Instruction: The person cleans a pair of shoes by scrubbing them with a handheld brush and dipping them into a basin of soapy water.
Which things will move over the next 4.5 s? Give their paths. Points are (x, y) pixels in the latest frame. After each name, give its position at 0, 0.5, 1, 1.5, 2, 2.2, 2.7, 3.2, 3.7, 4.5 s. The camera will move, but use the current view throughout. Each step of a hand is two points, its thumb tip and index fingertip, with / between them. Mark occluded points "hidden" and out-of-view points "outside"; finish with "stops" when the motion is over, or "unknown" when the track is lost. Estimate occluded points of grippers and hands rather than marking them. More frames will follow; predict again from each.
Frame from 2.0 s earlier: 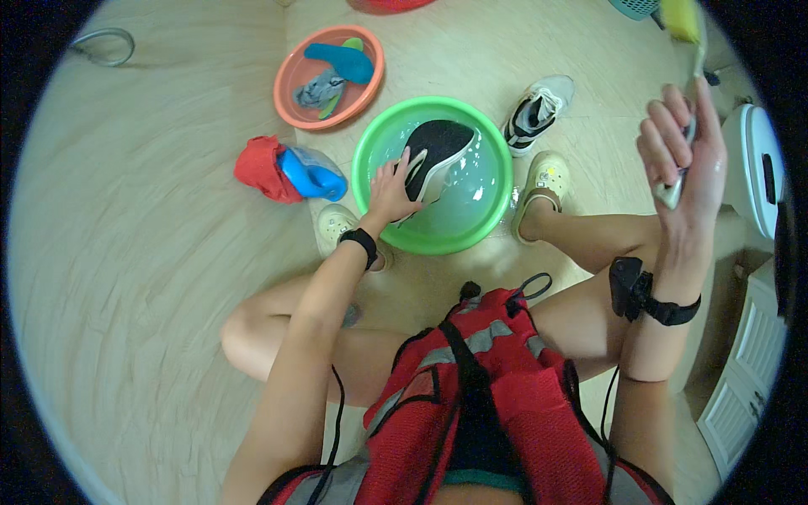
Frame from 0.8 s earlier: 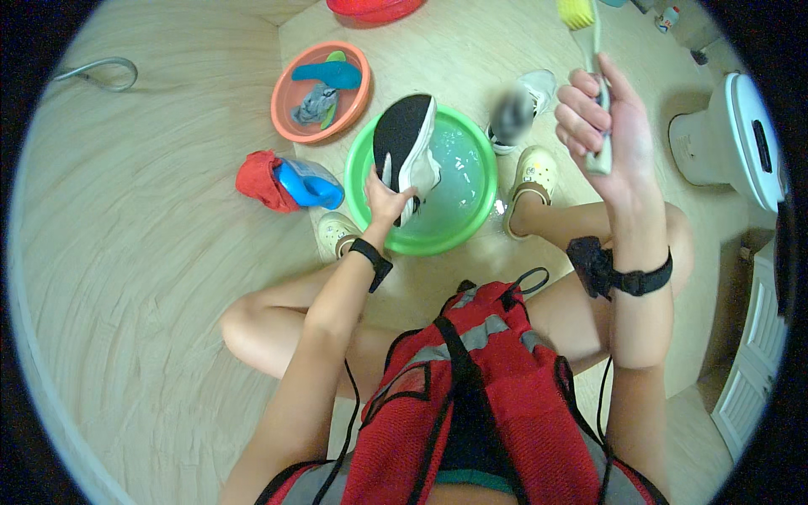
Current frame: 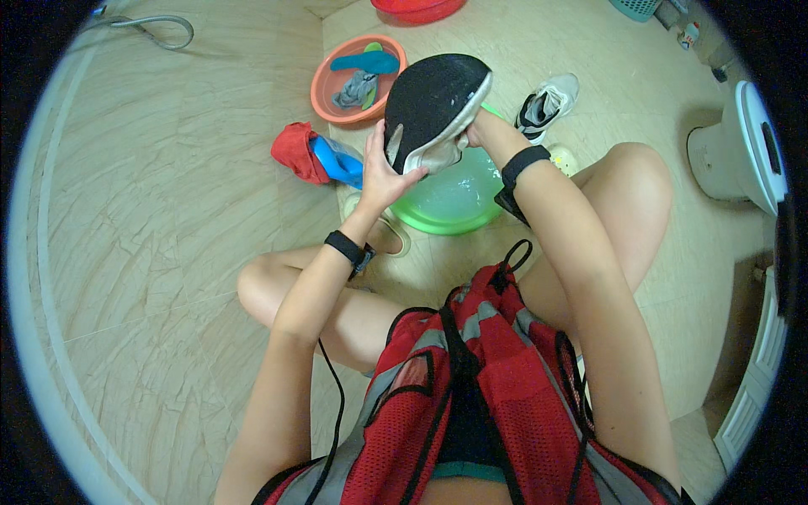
white sneaker with black sole: (434, 111) (445, 118) (394, 117) (350, 126) (340, 132) (358, 123) (367, 110) (359, 124) (367, 160) (352, 135)
long-handled brush with yellow bristles: (474, 63) (451, 49) (445, 73) (399, 71) (405, 71) (432, 87) (430, 78) (422, 78) (490, 112) (598, 224)
left hand: (423, 169)/(380, 120) (428, 166)/(389, 112) (426, 154)/(376, 109) (357, 146)/(359, 140) (347, 147)/(379, 139) (387, 149)/(370, 119) (418, 170)/(379, 108) (413, 175)/(372, 118) (357, 138)/(374, 134) (336, 123)/(322, 128)
right hand: (438, 97)/(421, 105) (436, 95)/(420, 102) (425, 96)/(422, 104) (392, 96)/(401, 96) (393, 92)/(395, 97) (414, 86)/(409, 103) (415, 87)/(389, 108) (407, 95)/(397, 117) (478, 112)/(467, 126) (599, 217)/(581, 240)

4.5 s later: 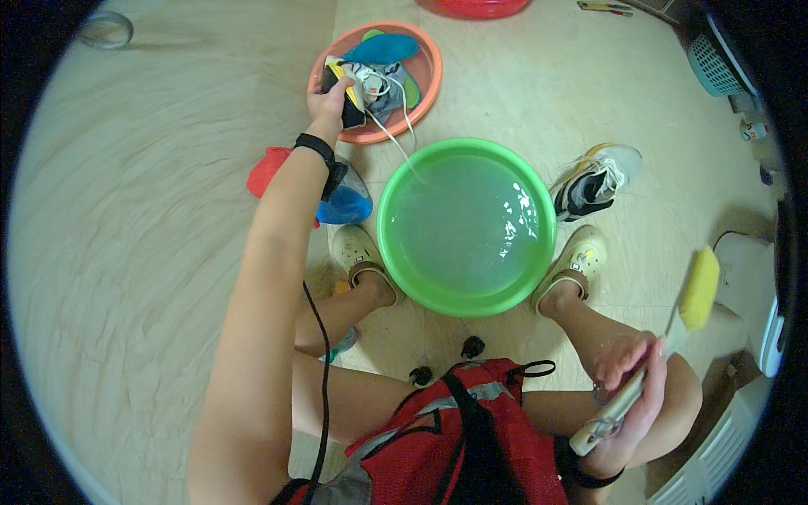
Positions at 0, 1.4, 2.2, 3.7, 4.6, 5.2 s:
white sneaker with black sole: (356, 91) (389, 78) (390, 74) (387, 99) stops
white sneaker with black sole: (595, 182) (595, 182) (595, 182) (610, 197) (480, 247) (454, 229)
long-handled brush with yellow bristles: (663, 347) (711, 327) (715, 336) (735, 373) (722, 395) (728, 387)
left hand: (349, 82)/(332, 84) (412, 112)/(379, 85) (416, 117)/(405, 90) (578, 228)/(581, 221) (447, 281)/(446, 272) (473, 299)/(478, 246)
right hand: (667, 338)/(632, 362) (710, 331)/(674, 365) (719, 335)/(680, 370) (741, 373)/(705, 408) (737, 361)/(692, 407) (738, 354)/(699, 404)

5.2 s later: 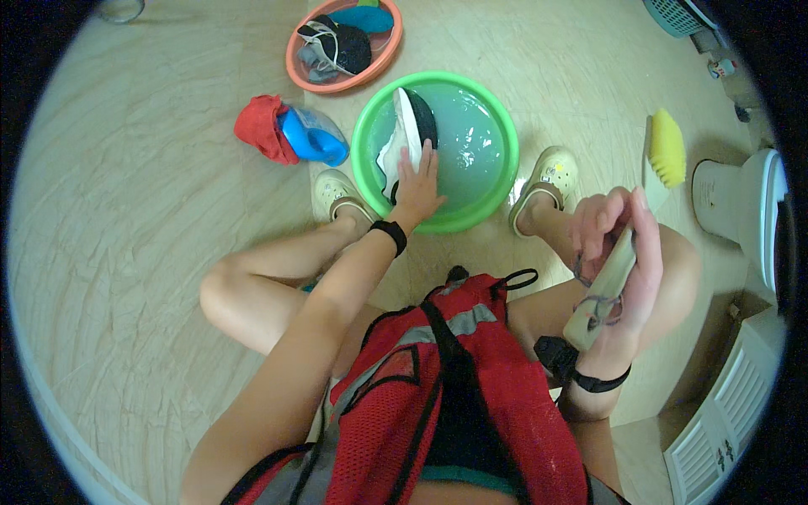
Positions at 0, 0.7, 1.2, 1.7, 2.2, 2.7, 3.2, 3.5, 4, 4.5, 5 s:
white sneaker with black sole: (408, 139) (418, 130) (427, 144) (424, 180) (442, 153) (457, 136) (470, 134) (422, 148) (411, 154) (415, 160) (411, 164)
long-handled brush with yellow bristles: (641, 221) (639, 215) (603, 198) (587, 222) (623, 196) (610, 198) (622, 199) (599, 193) (472, 261) (462, 476) (435, 488)
left hand: (440, 198)/(435, 151) (436, 192)/(415, 146) (438, 168)/(396, 158) (455, 179)/(443, 165) (436, 163)/(433, 150) (466, 164)/(449, 153) (472, 146)/(473, 141) (404, 143)/(407, 142) (407, 134)/(403, 134) (401, 139)/(396, 138) (390, 143)/(389, 145)
right hand: (645, 189)/(608, 234) (647, 194)/(604, 239) (589, 185)/(562, 205) (570, 206)/(549, 230) (613, 179)/(588, 209) (605, 190)/(577, 223) (617, 192)/(587, 219) (599, 186)/(569, 216) (535, 305)/(552, 305) (538, 490)/(542, 491) (532, 496)/(541, 496)

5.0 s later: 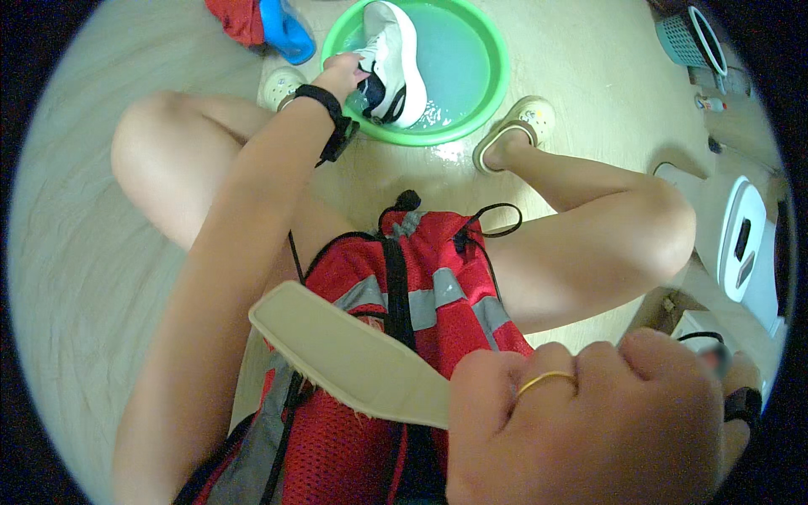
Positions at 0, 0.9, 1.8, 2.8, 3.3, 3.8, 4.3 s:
white sneaker with black sole: (390, 66) (415, 72) (444, 82) (450, 83) (468, 95) (426, 81) (434, 88)
long-handled brush with yellow bristles: (410, 385) (418, 86) (450, 60) (465, 91) (488, 88) (436, 90) (434, 82)
left hand: (365, 56)/(362, 59) (385, 75)/(381, 86) (417, 60)/(409, 67) (440, 60)/(429, 66) (437, 65)/(434, 75) (424, 99)/(390, 85) (423, 126)/(409, 110)
right hand: (547, 375)/(554, 378) (428, 96)/(443, 100) (448, 74)/(455, 83) (470, 105)/(478, 113) (483, 99)/(497, 111) (444, 103)/(459, 117) (434, 91)/(451, 105)

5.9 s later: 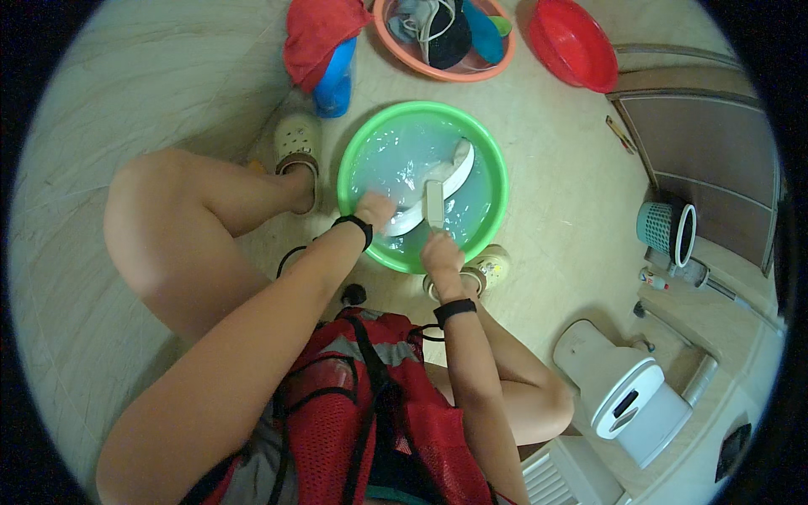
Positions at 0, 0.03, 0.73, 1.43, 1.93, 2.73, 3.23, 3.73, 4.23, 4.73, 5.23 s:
white sneaker with black sole: (429, 192) (431, 191) (430, 191) (433, 176) (452, 178) (430, 166) (434, 162) (444, 165) (437, 167) (434, 191) (430, 200)
long-handled brush with yellow bristles: (436, 220) (437, 218) (457, 245) (412, 253) (447, 241) (441, 199) (435, 188) (440, 194) (448, 192) (442, 203) (438, 220)
left hand: (379, 234)/(382, 211) (379, 235)/(382, 210) (411, 222)/(411, 217) (410, 190)/(412, 178) (427, 189)/(437, 179) (399, 166)/(412, 145) (389, 166)/(412, 139) (402, 150)/(416, 132) (384, 168)/(388, 159) (387, 181)/(389, 176) (384, 193)/(386, 186)
right hand: (431, 232)/(435, 240) (431, 231)/(435, 240) (457, 266)/(471, 258) (430, 273)/(432, 268) (452, 263)/(459, 262) (443, 211)/(451, 210) (437, 197)/(450, 194) (439, 203)/(450, 200) (453, 198)/(458, 196) (446, 203)/(452, 203) (445, 220)/(455, 225)

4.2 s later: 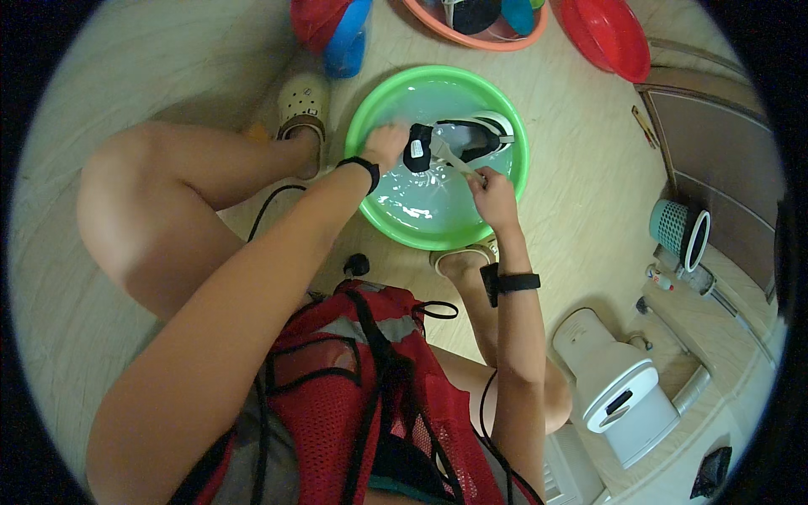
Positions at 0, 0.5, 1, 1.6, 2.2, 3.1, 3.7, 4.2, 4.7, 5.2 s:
white sneaker with black sole: (452, 139) (447, 164) (442, 173) (450, 171) (450, 170) (451, 155) (461, 150) (454, 155) (441, 159) (440, 166)
long-handled brush with yellow bristles: (463, 168) (455, 178) (450, 196) (440, 190) (451, 189) (469, 176) (453, 185) (453, 166) (437, 165) (441, 179)
left hand: (396, 136)/(400, 127) (398, 150)/(400, 145) (394, 163)/(397, 155) (401, 167)/(402, 167) (395, 170)/(397, 168) (415, 216)/(420, 189) (455, 106)/(474, 106) (441, 110)/(443, 110) (416, 116)/(417, 116) (413, 118)/(414, 120)
right hand: (468, 174)/(473, 172) (460, 179)/(467, 179) (458, 197)/(467, 203) (446, 198)/(455, 202) (459, 196)/(472, 205) (472, 195)/(481, 213) (453, 199)/(453, 214) (453, 179)/(455, 197) (439, 176)/(448, 192) (443, 194)/(445, 193)

